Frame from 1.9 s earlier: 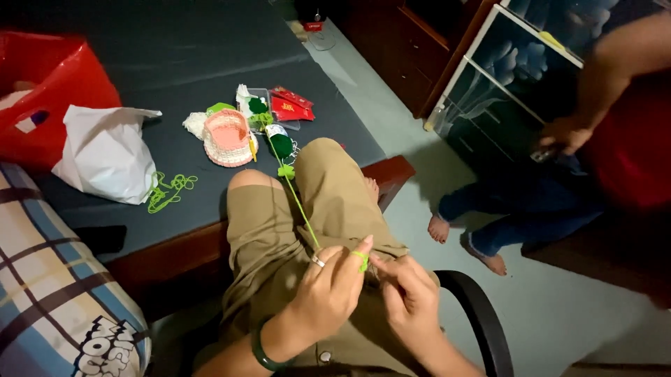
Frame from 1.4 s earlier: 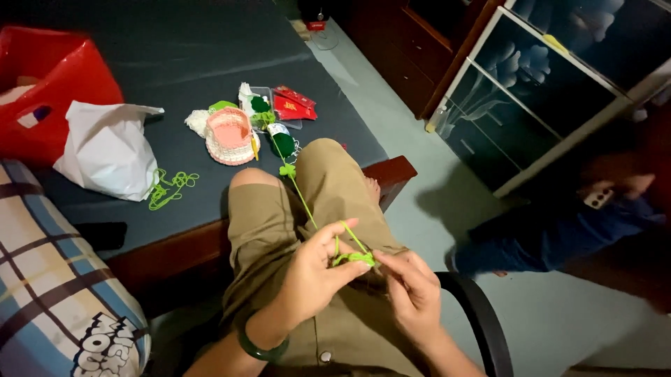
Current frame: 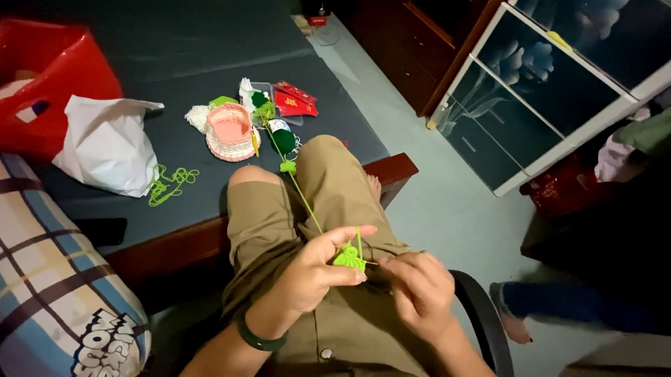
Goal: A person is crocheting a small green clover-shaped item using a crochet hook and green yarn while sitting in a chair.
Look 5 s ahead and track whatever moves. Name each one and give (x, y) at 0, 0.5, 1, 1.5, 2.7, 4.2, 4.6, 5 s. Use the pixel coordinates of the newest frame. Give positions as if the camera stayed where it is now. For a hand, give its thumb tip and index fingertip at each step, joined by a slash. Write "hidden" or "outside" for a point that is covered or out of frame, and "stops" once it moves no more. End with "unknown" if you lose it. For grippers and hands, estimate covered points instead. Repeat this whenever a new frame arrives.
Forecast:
left hand: (363, 274)/(375, 231) (351, 278)/(379, 245) (355, 274)/(377, 231) (351, 276)/(374, 230) (375, 274)/(384, 240) (355, 269)/(376, 240) (355, 270)/(377, 241) (350, 265)/(375, 240)
right hand: (399, 271)/(384, 263) (399, 278)/(381, 274) (397, 276)/(382, 270) (397, 273)/(380, 267) (388, 271)/(373, 257) (405, 283)/(378, 271) stops

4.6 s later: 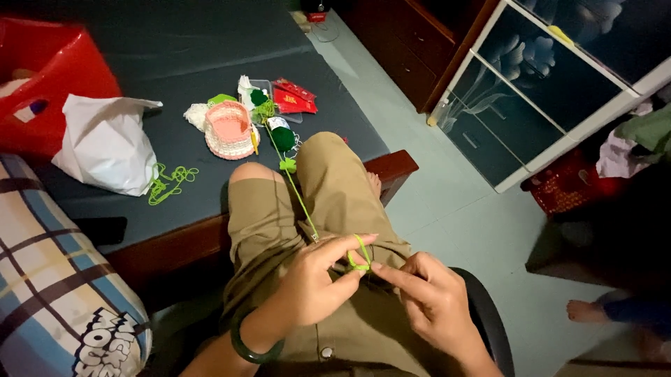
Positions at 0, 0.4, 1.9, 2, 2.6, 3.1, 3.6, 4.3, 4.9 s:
left hand: (354, 268)/(376, 238) (349, 263)/(374, 237) (365, 263)/(362, 222) (362, 262)/(363, 222) (365, 263)/(370, 222) (366, 270)/(371, 226) (353, 271)/(373, 234) (355, 273)/(378, 240) (364, 271)/(380, 241)
right hand: (409, 279)/(377, 268) (408, 278)/(378, 262) (404, 265)/(385, 254) (406, 266)/(383, 255) (388, 272)/(377, 267) (401, 272)/(383, 262) (396, 274)/(379, 269) (401, 277)/(378, 274) (392, 274)/(380, 273)

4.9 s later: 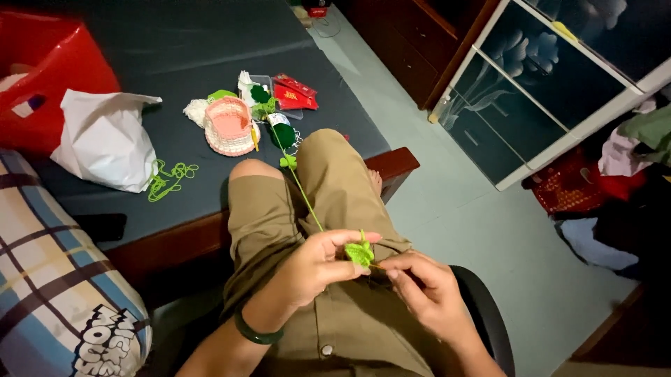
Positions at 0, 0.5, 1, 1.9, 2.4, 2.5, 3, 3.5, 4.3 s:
small green crochet piece with yarn: (360, 253) (355, 255) (362, 260) (361, 275) (361, 274) (359, 274) (361, 264) (367, 258) (362, 254)
left hand: (365, 268)/(381, 238) (365, 271)/(382, 236) (377, 274)/(382, 231) (349, 267)/(364, 254) (349, 263)/(363, 249) (351, 264)/(367, 236) (357, 257)/(365, 232) (358, 257)/(372, 234) (357, 255)/(353, 218)
right hand: (393, 272)/(381, 270) (388, 264)/(371, 248) (387, 264)/(377, 256) (407, 277)/(373, 269) (405, 281)/(374, 270) (405, 278)/(374, 268) (404, 272)/(377, 259) (384, 270)/(382, 271) (408, 271)/(372, 254)

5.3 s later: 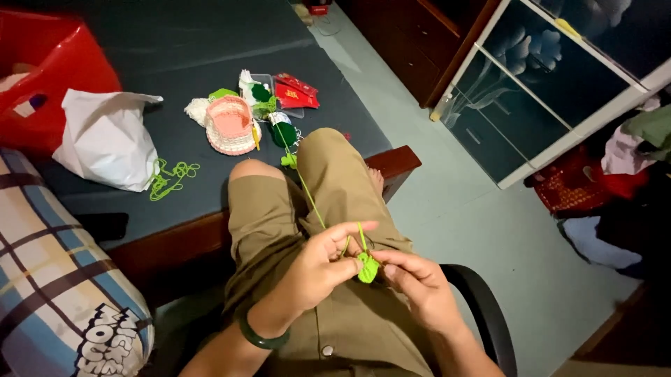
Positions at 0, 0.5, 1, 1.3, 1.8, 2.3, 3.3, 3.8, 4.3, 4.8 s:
small green crochet piece with yarn: (367, 268) (375, 280) (370, 269) (364, 262) (357, 263) (351, 262) (351, 264) (356, 256) (369, 260) (388, 250)
left hand: (361, 260)/(377, 225) (352, 279)/(343, 286) (373, 275)/(385, 257) (372, 267)/(382, 239) (365, 273)/(382, 239) (350, 272)/(379, 246) (347, 271)/(379, 254) (368, 267)/(344, 267) (379, 272)/(355, 274) (376, 255)/(373, 263)
right hand: (389, 270)/(374, 256) (395, 276)/(379, 266) (394, 276)/(375, 268) (390, 268)/(379, 256) (395, 266)/(381, 261) (403, 271)/(382, 266) (407, 275)/(381, 271) (386, 269)/(379, 268) (389, 261)/(379, 254) (390, 260)/(392, 250)

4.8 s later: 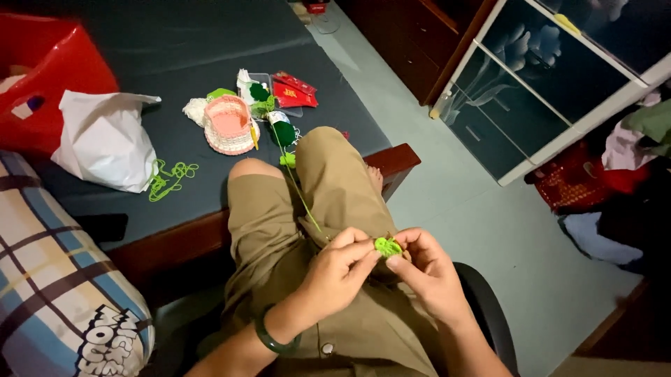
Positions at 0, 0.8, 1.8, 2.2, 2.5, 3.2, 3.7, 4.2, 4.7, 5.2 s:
small green crochet piece with yarn: (388, 247) (370, 263) (382, 259) (366, 239) (363, 233) (354, 227) (358, 232) (370, 240) stops
gold crochet hook: hidden (366, 241) (405, 226) (377, 207) (369, 200) (349, 194) (354, 200) (369, 208) stops
left hand: (375, 253)/(373, 261) (368, 248)/(363, 260) (373, 250)/(356, 270) (351, 238)/(341, 259) (348, 234)/(338, 255) (339, 232)/(336, 252) (344, 236)/(341, 255) (357, 243)/(345, 263) stops
right hand: (390, 258)/(391, 247) (389, 260)/(372, 261) (390, 242)/(391, 256) (394, 239)/(376, 247) (370, 256)/(368, 250) (344, 269)/(346, 280) (374, 251)/(373, 247) (377, 252)/(375, 255) (377, 250)/(376, 252) (379, 253)/(376, 248)

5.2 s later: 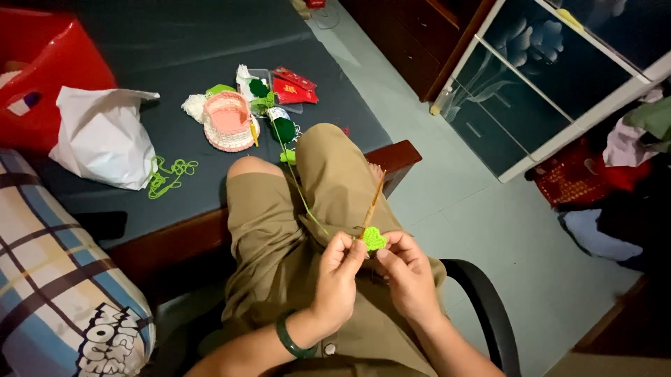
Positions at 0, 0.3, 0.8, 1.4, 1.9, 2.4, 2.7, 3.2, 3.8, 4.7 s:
small green crochet piece with yarn: (373, 239) (380, 246) (380, 252) (383, 255) (378, 246) (380, 248) (377, 248) (374, 250) (361, 264) (365, 256)
gold crochet hook: (372, 205) (388, 214) (392, 217) (396, 223) (385, 212) (388, 215) (387, 213) (402, 229) (378, 255) (382, 256)
left hand: (360, 242)/(351, 262) (368, 246)/(357, 267) (368, 248)/(356, 268) (371, 253)/(356, 274) (363, 246)/(349, 267) (365, 249)/(353, 269) (363, 245)/(350, 267) (368, 244)/(351, 256) (362, 232)/(339, 255) (369, 257)/(377, 235)
right hand: (380, 251)/(378, 245) (389, 246)/(383, 250) (386, 247)/(385, 257) (390, 253)/(387, 261) (390, 261)/(385, 259) (383, 259)/(384, 260) (380, 261)/(379, 263) (435, 240)/(444, 220) (379, 265)/(374, 259) (389, 260)/(375, 250)

